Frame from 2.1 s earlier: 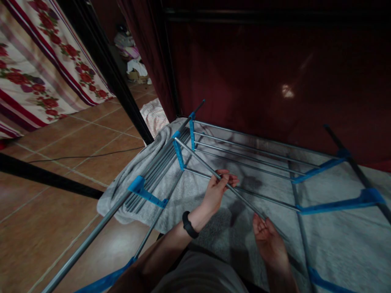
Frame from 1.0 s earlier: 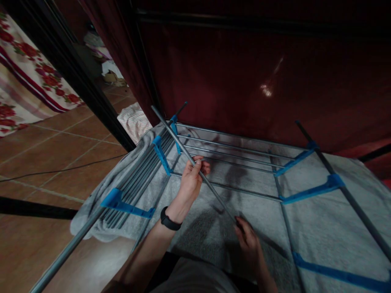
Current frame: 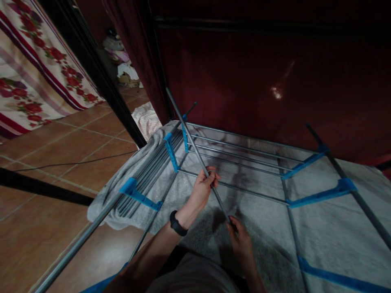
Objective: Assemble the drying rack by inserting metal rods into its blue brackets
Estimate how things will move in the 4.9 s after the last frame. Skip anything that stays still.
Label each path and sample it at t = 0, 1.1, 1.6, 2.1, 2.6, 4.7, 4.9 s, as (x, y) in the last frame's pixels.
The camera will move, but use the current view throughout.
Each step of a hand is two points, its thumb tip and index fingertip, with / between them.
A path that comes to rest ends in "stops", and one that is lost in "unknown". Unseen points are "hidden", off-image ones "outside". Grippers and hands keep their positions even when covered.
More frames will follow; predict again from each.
gray metal rod: (201, 162) (191, 156) (182, 147) (182, 147) (182, 150) (223, 188) (222, 192)
left hand: (217, 173)/(215, 170) (217, 183)/(213, 176) (226, 193)/(223, 189) (229, 199)/(226, 195) (230, 202)/(227, 198) (218, 181)/(218, 180) (215, 184)/(215, 183)
right hand: (228, 225)/(227, 219) (230, 221)/(229, 218) (228, 217)/(227, 215) stops

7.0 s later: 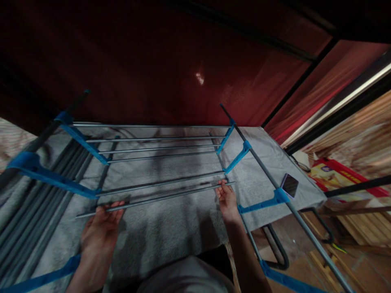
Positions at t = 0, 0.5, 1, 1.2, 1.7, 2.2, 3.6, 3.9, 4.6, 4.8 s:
gray metal rod: (169, 197) (174, 197) (178, 196) (178, 196) (178, 198) (178, 199) (185, 198) (190, 197) stops
right hand: (221, 183)/(225, 183) (218, 185)/(222, 185) (217, 186)/(221, 187) (217, 186)/(221, 187) (220, 184)/(222, 184) (233, 182)/(236, 183) (229, 181)/(232, 184) unknown

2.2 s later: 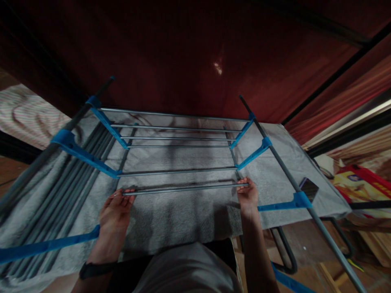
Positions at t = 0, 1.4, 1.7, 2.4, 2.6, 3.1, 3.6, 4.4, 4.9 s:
gray metal rod: (189, 188) (196, 188) (201, 188) (202, 186) (201, 186) (201, 185) (203, 185) (205, 187) (206, 187)
left hand: (123, 194)/(121, 192) (135, 187)/(129, 195) (144, 188)/(137, 194) (147, 190)/(142, 193) (146, 190)/(141, 194) (147, 192)/(142, 192) (153, 193)/(147, 193) (155, 200)/(154, 198) (158, 201)/(159, 199)

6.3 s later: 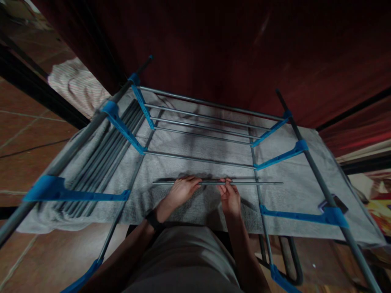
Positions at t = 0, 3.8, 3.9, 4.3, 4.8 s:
gray metal rod: (217, 183) (197, 169) (200, 168) (195, 157) (183, 146)
left hand: (200, 185)/(203, 183) (192, 163)/(189, 162) (195, 162)/(192, 160) (205, 161)/(202, 159) (205, 162)/(202, 160)

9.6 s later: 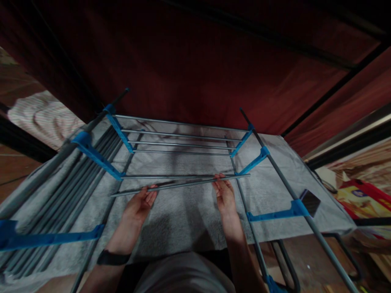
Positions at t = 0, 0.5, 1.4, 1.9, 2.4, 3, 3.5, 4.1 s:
gray metal rod: (185, 185) (184, 190) (188, 192) (197, 192) (205, 192) (202, 191) (200, 192) (199, 194)
left hand: (149, 192)/(148, 188) (174, 193)/(170, 191) (184, 192)/(181, 195) (174, 192)/(171, 196) (150, 193)/(143, 199) (139, 195)/(134, 193) (149, 202)/(151, 200) (145, 206)/(149, 202)
right hand: (218, 180)/(222, 178) (212, 185)/(216, 183) (206, 189)/(208, 189) (212, 189)/(214, 191) unknown

